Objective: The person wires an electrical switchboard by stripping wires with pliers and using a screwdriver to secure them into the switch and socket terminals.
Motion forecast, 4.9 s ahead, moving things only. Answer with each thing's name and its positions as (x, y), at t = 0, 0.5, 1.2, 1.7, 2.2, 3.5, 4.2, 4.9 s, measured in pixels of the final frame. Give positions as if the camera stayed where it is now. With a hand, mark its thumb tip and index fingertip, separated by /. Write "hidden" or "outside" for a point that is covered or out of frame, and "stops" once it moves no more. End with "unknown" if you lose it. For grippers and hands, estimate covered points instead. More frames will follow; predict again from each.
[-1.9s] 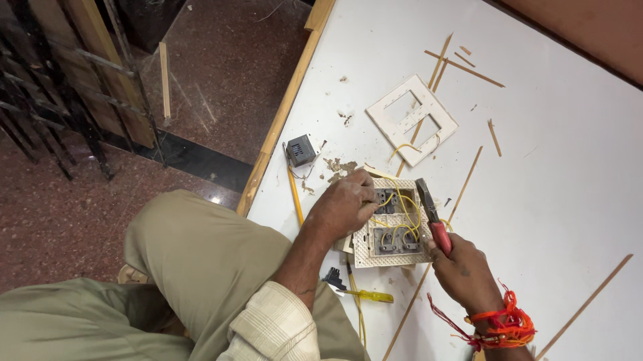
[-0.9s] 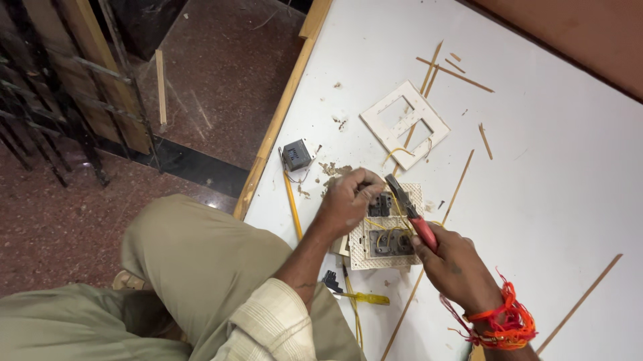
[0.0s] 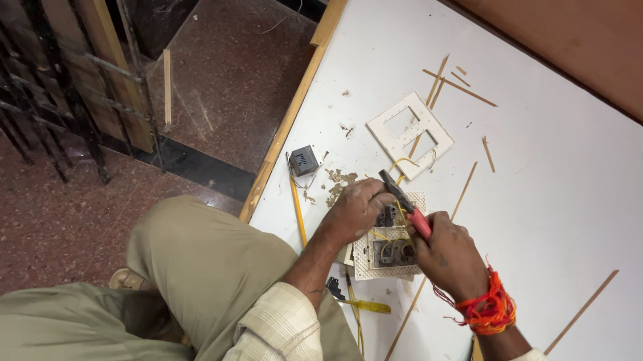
red-handled pliers: (411, 210) (403, 203) (451, 249) (434, 264) (404, 293) stops
left hand: (396, 193)/(382, 201) (392, 192)/(367, 206) (378, 175)/(379, 178) (389, 191)/(390, 191) (385, 193)/(387, 198) (372, 198)/(382, 194) (378, 194)/(382, 197) (383, 197)/(385, 199)
right hand: (413, 228)/(429, 232) (413, 227)/(410, 225) (438, 257)/(439, 270) (433, 266)/(434, 273) (402, 211)/(413, 192) (408, 211)/(393, 221) (407, 200)/(396, 217) (407, 205)/(401, 224)

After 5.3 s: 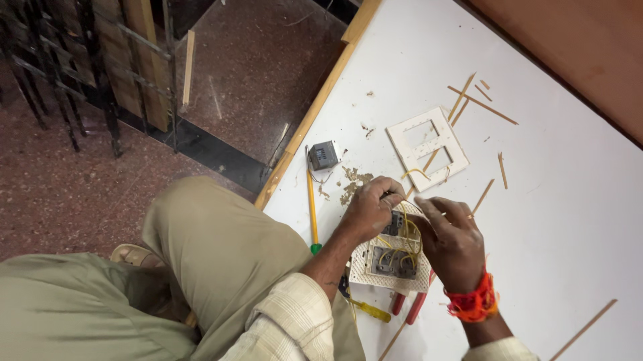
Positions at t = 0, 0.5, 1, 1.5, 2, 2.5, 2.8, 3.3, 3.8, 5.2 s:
right hand: (412, 222)/(423, 196) (425, 205)/(423, 228) (416, 210)/(422, 208) (438, 199)/(425, 219) (411, 205)/(415, 202) (415, 213)/(413, 221) (418, 199)/(416, 209) (420, 207)/(415, 219) (409, 213)/(414, 200) (444, 206)/(426, 212)

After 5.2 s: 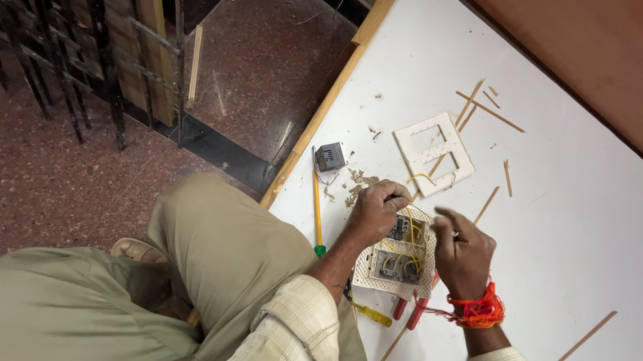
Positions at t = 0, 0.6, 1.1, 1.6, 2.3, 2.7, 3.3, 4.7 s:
yellow wire: (410, 215) (411, 216) (411, 215) (415, 221) (412, 218) (413, 219) (411, 215) (385, 227)
left hand: (403, 201)/(408, 201) (404, 203)/(407, 204) (405, 201)/(407, 203) (411, 210)/(410, 211) (404, 207)/(407, 208) (406, 207)/(408, 208) (402, 204)/(405, 203) (382, 208)/(378, 213)
right hand: (450, 211)/(432, 216) (430, 209)/(426, 224) (427, 218)/(429, 213) (438, 211)/(436, 207) (434, 217)/(426, 211) (429, 210)/(423, 209) (431, 209)/(426, 205) (396, 240)/(405, 217)

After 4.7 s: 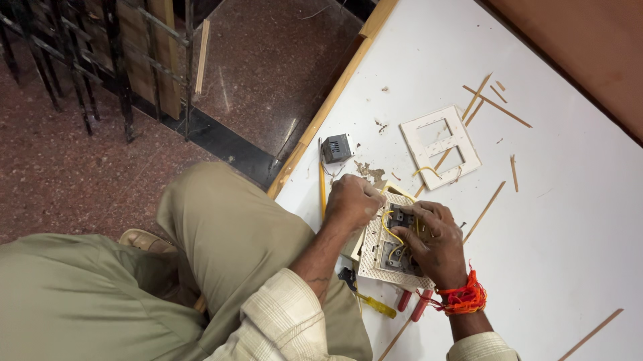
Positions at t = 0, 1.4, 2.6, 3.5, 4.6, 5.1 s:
left hand: (382, 199)/(379, 205) (389, 207)/(385, 207) (389, 204)/(387, 203) (382, 206)/(382, 208) (391, 209)/(388, 209) (385, 208)/(386, 210)
right hand: (396, 231)/(405, 208) (392, 227)/(404, 206) (394, 227)/(406, 206) (394, 227)/(405, 206) (395, 227)/(407, 207) (446, 217)/(451, 204)

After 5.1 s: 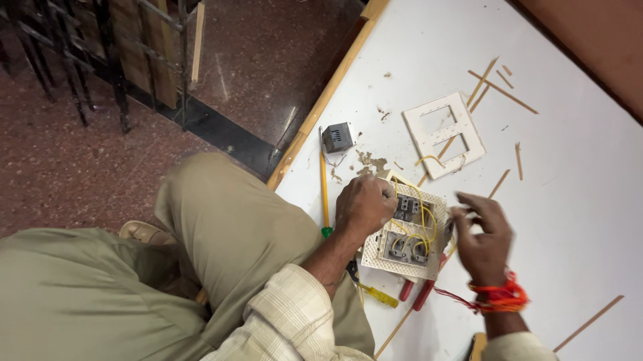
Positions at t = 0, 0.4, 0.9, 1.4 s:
yellow-handled screwdriver: (376, 293) (376, 293) (367, 297) (441, 223)
left hand: (390, 201)/(390, 204) (394, 202)/(393, 179) (386, 196)/(392, 193) (388, 201)/(389, 204)
right hand: (453, 211)/(458, 198) (419, 283)/(423, 288) (369, 305)/(371, 289) (448, 240)/(451, 233)

